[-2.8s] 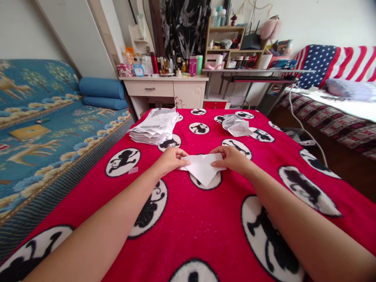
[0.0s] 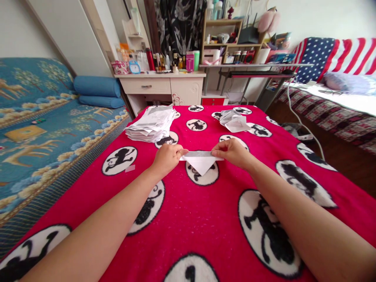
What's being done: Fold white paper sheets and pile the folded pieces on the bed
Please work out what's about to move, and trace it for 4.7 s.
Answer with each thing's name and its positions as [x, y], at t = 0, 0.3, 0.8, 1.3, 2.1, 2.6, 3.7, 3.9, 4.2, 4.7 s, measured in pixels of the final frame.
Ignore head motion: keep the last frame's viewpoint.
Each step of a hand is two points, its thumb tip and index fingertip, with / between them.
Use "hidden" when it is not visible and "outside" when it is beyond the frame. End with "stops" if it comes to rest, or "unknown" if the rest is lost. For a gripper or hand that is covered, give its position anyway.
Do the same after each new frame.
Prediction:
folded white paper sheet: [201, 161] [201, 161] [192, 139] [198, 147] [200, 147] [195, 154] [207, 158] [200, 156] [195, 155] [193, 155]
left hand: [187, 150]/[180, 159] [186, 148]/[179, 157] [198, 144]/[201, 149] [195, 144]/[200, 154] [196, 155]/[196, 162] [187, 153]/[188, 143] [201, 171]/[203, 169] [199, 153]/[196, 157] [195, 153]/[191, 150] [196, 150]/[195, 151]
right hand: [211, 154]/[211, 156] [211, 153]/[212, 155] [205, 150]/[201, 151] [200, 151]/[201, 151] [199, 153]/[204, 154] [204, 155]/[205, 155] [207, 165]/[209, 166] [203, 150]/[206, 157] [203, 150]/[203, 145] [198, 155]/[199, 147]

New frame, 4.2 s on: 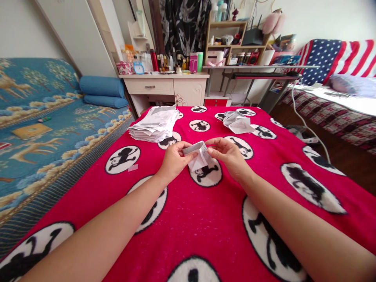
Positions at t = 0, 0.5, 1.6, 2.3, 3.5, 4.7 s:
folded white paper sheet: [199, 156] [197, 156] [200, 164] [204, 171] [194, 161] [204, 168]
left hand: [199, 153]/[195, 151] [200, 151]/[199, 151] [201, 155]/[200, 156] [205, 158]/[203, 164] [204, 153]/[205, 153] [202, 157]/[200, 152]
right hand: [207, 150]/[207, 146] [202, 156]/[203, 148] [207, 153]/[206, 153] [205, 154]/[205, 156] [199, 157]/[195, 146] [202, 157]/[211, 166]

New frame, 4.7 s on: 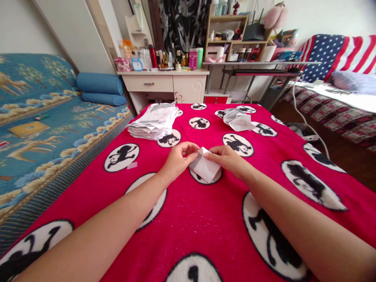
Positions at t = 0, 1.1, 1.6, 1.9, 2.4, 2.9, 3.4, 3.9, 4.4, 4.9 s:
right hand: [202, 154]/[211, 163] [201, 153]/[203, 154] [201, 156]/[203, 154] [200, 157]/[202, 154] [201, 149]/[205, 153] [198, 155]/[207, 157] [201, 155]/[207, 159] [204, 150]/[207, 153] stops

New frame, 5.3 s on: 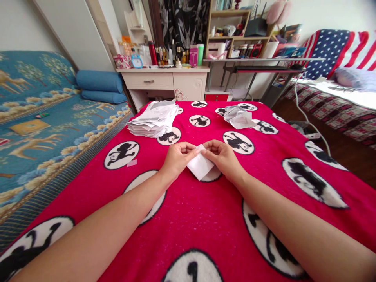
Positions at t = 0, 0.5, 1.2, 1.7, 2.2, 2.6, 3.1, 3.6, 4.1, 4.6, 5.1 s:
left hand: [202, 151]/[198, 150] [201, 156]/[198, 145] [199, 155]/[197, 148] [195, 160]/[198, 159] [190, 163]/[199, 166] [189, 166]/[200, 170] [203, 165]/[193, 167] [202, 168]/[203, 164] [199, 169]/[197, 158] [193, 165]/[185, 161] [193, 161]/[190, 161]
right hand: [200, 151]/[202, 150] [204, 152]/[205, 145] [203, 154]/[204, 145] [207, 161]/[202, 162] [212, 164]/[201, 170] [212, 163]/[203, 170] [215, 160]/[205, 164] [205, 162]/[203, 159] [210, 163]/[213, 159] [209, 164]/[213, 160] [207, 158]/[214, 156]

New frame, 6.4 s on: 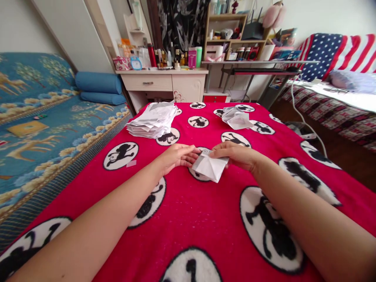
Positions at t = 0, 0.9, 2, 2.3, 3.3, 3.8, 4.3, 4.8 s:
folded white paper sheet: [210, 165] [203, 170] [202, 171] [203, 170] [201, 170] [199, 159] [198, 153] [194, 159]
left hand: [199, 150]/[202, 154] [194, 163]/[199, 163] [191, 164]/[199, 167] [191, 166]/[199, 170] [200, 171]/[194, 164] [196, 152]/[193, 163] [197, 153]/[196, 153] [199, 145]/[198, 151]
right hand: [209, 156]/[212, 160] [211, 162]/[204, 162] [214, 164]/[206, 169] [216, 165]/[206, 172] [203, 169]/[209, 167] [201, 158]/[206, 158] [204, 151]/[204, 150] [194, 155]/[200, 163]

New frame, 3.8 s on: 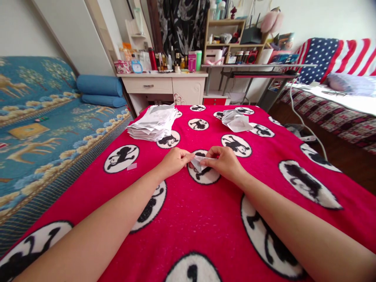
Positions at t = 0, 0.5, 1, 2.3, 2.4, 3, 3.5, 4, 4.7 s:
folded white paper sheet: [199, 162] [198, 156] [194, 162] [200, 168] [201, 164] [196, 165] [198, 165] [197, 159] [194, 147]
left hand: [196, 155]/[193, 166] [197, 156]/[196, 156] [199, 148]/[199, 154] [206, 157]/[207, 150] [206, 155]/[206, 151] [204, 155]/[206, 156] [202, 153]/[205, 154] [199, 154]/[198, 149] [199, 151]/[192, 150]
right hand: [201, 161]/[207, 161] [204, 154]/[204, 153] [195, 158]/[200, 166] [205, 150]/[209, 161] [207, 148]/[209, 158] [205, 154]/[203, 154] [207, 151]/[205, 154] [206, 151]/[205, 147] [202, 150]/[202, 154]

